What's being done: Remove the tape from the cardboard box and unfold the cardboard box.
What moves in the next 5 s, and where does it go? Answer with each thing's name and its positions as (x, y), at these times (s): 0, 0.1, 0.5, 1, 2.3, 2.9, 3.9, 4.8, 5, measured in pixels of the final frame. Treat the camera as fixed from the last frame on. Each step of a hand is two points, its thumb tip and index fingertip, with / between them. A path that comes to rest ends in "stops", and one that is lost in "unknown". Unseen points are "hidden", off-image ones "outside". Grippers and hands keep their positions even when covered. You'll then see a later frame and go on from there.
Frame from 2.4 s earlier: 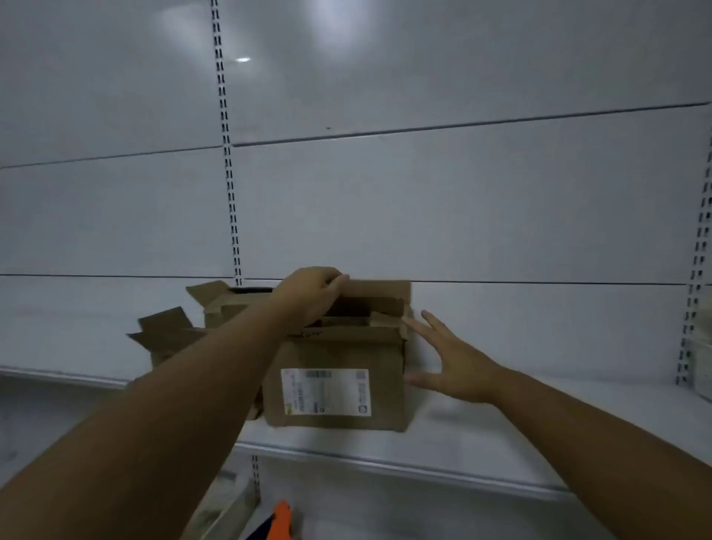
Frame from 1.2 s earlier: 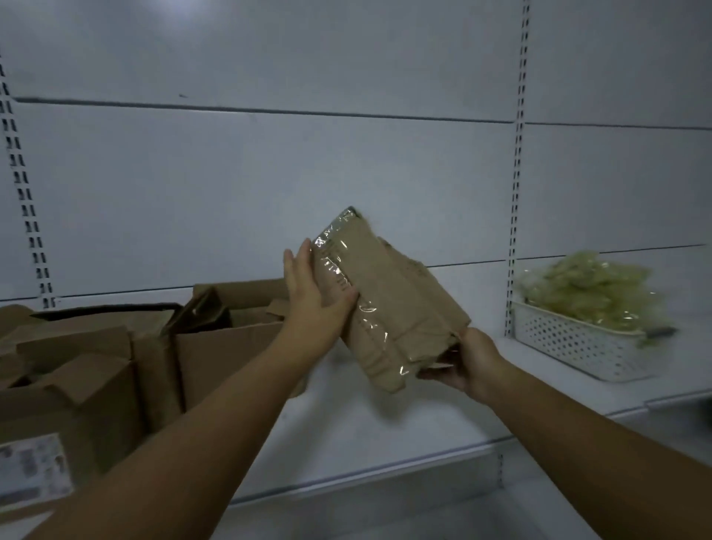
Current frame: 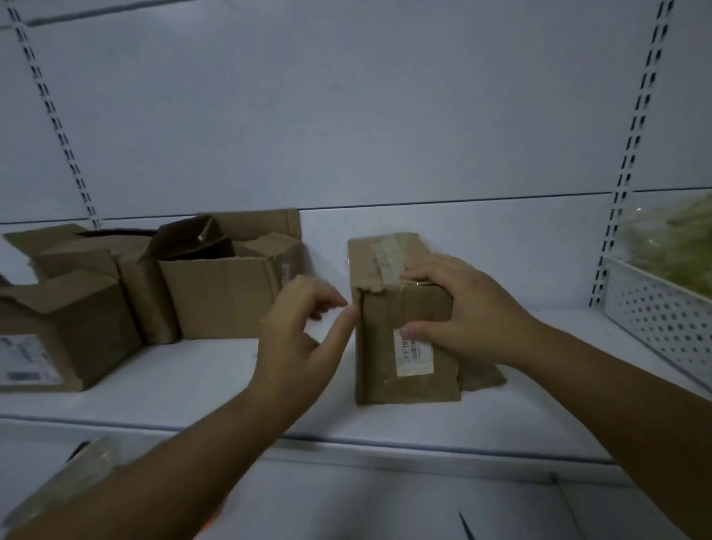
cardboard box with white and yellow label: (406, 323) (401, 321) (389, 315) (387, 308) (385, 308) (399, 336) (389, 330) (376, 323) (372, 324)
strip of clear packing tape: (388, 265) (386, 266) (381, 263) (364, 272) (399, 225) (425, 235) (517, 243) (422, 230) (426, 244)
left hand: (358, 308)/(353, 308) (359, 352)/(363, 346) (365, 346)/(363, 351) (350, 323)/(347, 330) (391, 317)/(376, 242) (416, 304)/(404, 253) (426, 252)/(427, 245) (422, 233)/(418, 266) (423, 229)/(413, 272)
right hand: (398, 330)/(395, 270) (390, 326)/(392, 271) (371, 314)/(381, 266) (384, 343)/(386, 257) (443, 189)/(422, 215) (465, 169)/(442, 200) (537, 169)/(561, 186) (424, 230)/(430, 220) (412, 273)/(423, 263)

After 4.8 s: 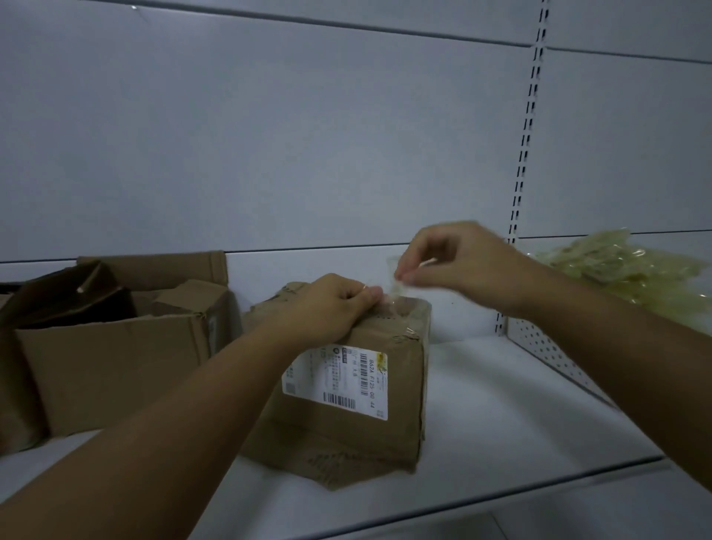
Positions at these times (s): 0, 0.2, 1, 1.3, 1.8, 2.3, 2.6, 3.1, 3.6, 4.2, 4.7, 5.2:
cardboard box with white and yellow label: (339, 381) (342, 383) (342, 380) (330, 396) (330, 404) (355, 371) (365, 369) (375, 373) (388, 369) (388, 372) (365, 374) (365, 374)
strip of clear packing tape: (396, 284) (402, 301) (439, 303) (432, 317) (455, 314) (344, 334) (348, 343) (371, 351) (316, 336) (261, 345) (435, 181) (613, 206)
left hand: (383, 282)/(375, 315) (384, 280)/(375, 322) (398, 292)/(395, 319) (431, 324)/(412, 324) (427, 350)/(407, 311) (297, 336)/(320, 321) (310, 341)/(330, 328) (335, 357)/(349, 329) (354, 309)/(358, 327) (256, 313)/(287, 313) (447, 203)/(420, 231) (590, 208)/(585, 207)
right hand: (397, 284)/(405, 275) (394, 330)/(402, 319) (460, 268)/(456, 282) (429, 259)/(437, 273) (430, 261)/(431, 274) (399, 372)/(376, 323) (396, 376)/(417, 354) (404, 337)/(419, 358) (351, 232)/(338, 259) (350, 317)/(335, 322) (485, 268)/(473, 276) (589, 295)/(573, 274)

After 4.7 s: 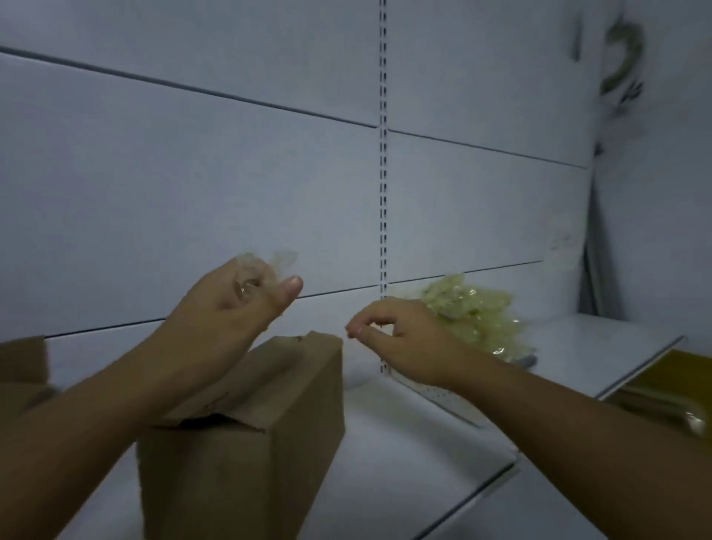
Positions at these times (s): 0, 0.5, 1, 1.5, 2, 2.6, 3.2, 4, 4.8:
cardboard box with white and yellow label: (250, 440) (250, 440) (250, 440) (250, 440) (250, 440) (224, 471) (296, 376) (311, 448) (304, 471)
strip of clear packing tape: (263, 274) (446, 258) (448, 308) (461, 312) (472, 310) hidden hidden hidden hidden
left hand: (299, 276)/(282, 301) (434, 258)/(431, 257) (425, 313)/(430, 315) (426, 303)/(426, 301) (385, 282)/(384, 283) (268, 388)/(255, 363) (240, 327)/(216, 291) outside/(301, 496) outside/(101, 450)
right hand: (354, 324)/(344, 332) (444, 330)/(432, 312) (476, 322)/(452, 301) (488, 322)/(475, 315) (484, 283)/(472, 279) (306, 391)/(240, 384) (337, 290)/(332, 281) (238, 370)/(232, 381) (208, 449)/(169, 394)

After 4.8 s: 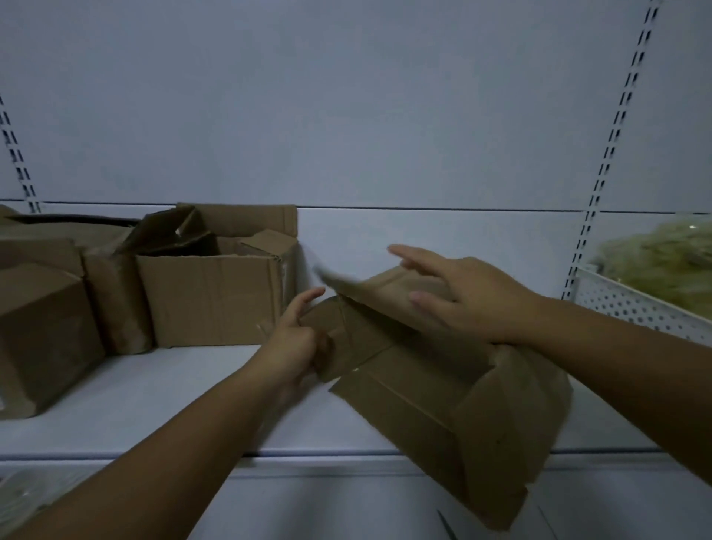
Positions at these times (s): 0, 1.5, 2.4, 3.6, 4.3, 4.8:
cardboard box with white and yellow label: (445, 379) (488, 341) (513, 330) (528, 351) outside outside
left hand: (327, 344)/(331, 286) (402, 302)/(403, 243) (391, 338)/(403, 303) (391, 326)/(392, 344) outside outside
right hand: (406, 302)/(384, 252) (600, 305)/(591, 292) (582, 364)/(598, 350) (634, 317)/(618, 282) unknown

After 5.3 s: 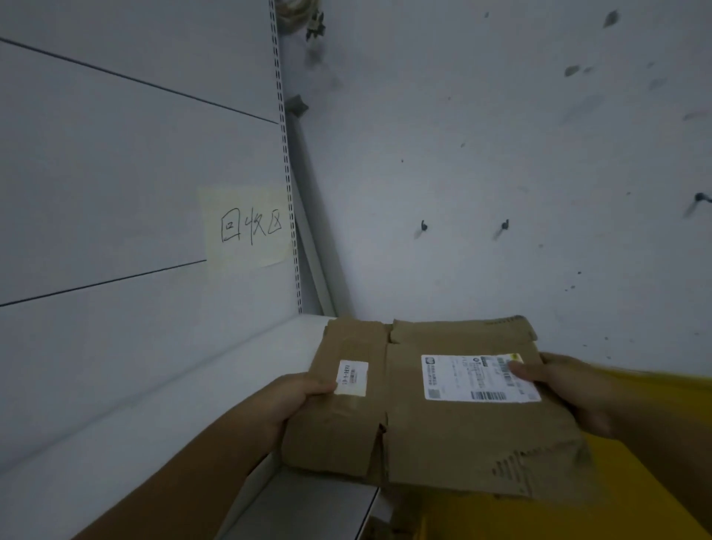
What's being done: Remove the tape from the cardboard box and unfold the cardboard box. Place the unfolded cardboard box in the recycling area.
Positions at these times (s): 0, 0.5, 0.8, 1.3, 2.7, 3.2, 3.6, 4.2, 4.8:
cardboard box with white and yellow label: (428, 403) (400, 355) (358, 335) (345, 327) (348, 319) hidden hidden hidden hidden
left hand: (335, 388)/(338, 389) (328, 361)/(331, 362) (297, 339)/(295, 333) (286, 323)/(277, 320) (229, 359)/(179, 360) unknown
right hand: (504, 365)/(498, 367) (432, 316)/(428, 318) (394, 296)/(390, 304) (378, 299)/(370, 305) (283, 381)/(247, 372) unknown

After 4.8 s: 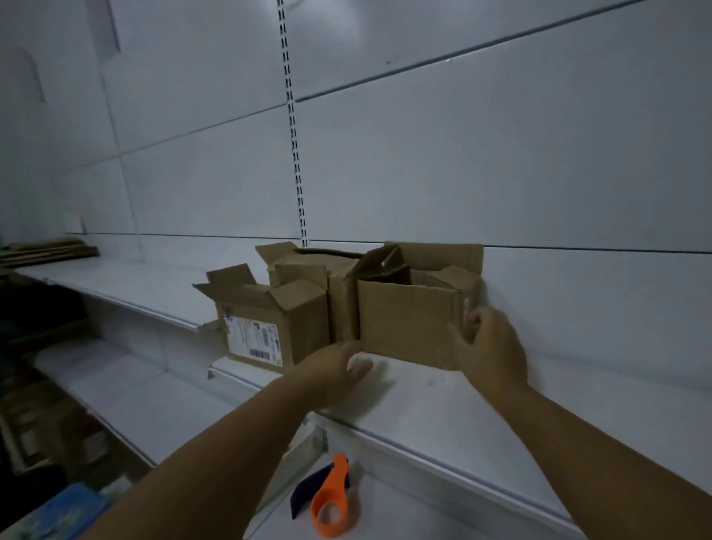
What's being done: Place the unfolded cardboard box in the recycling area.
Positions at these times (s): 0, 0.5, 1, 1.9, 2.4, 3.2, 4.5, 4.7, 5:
small cardboard box with label and sticker: (418, 310) (418, 310) (432, 308) (448, 281) (449, 358) (447, 338) (451, 336) stops
left hand: (372, 358)/(361, 343) (396, 338)/(408, 330) (397, 349)/(406, 346) (401, 246)/(387, 210) (422, 272)/(429, 270) (410, 277)/(427, 276) (429, 289)/(442, 297) (420, 278)/(447, 295) (431, 287)/(454, 301)
right hand: (449, 326)/(466, 324) (445, 333)/(484, 298) (455, 327)/(478, 301) (492, 321)/(456, 351) (494, 307)/(478, 329) (519, 290)/(510, 288) (438, 336)/(442, 339) (442, 325)/(443, 327) (466, 319)/(453, 311)

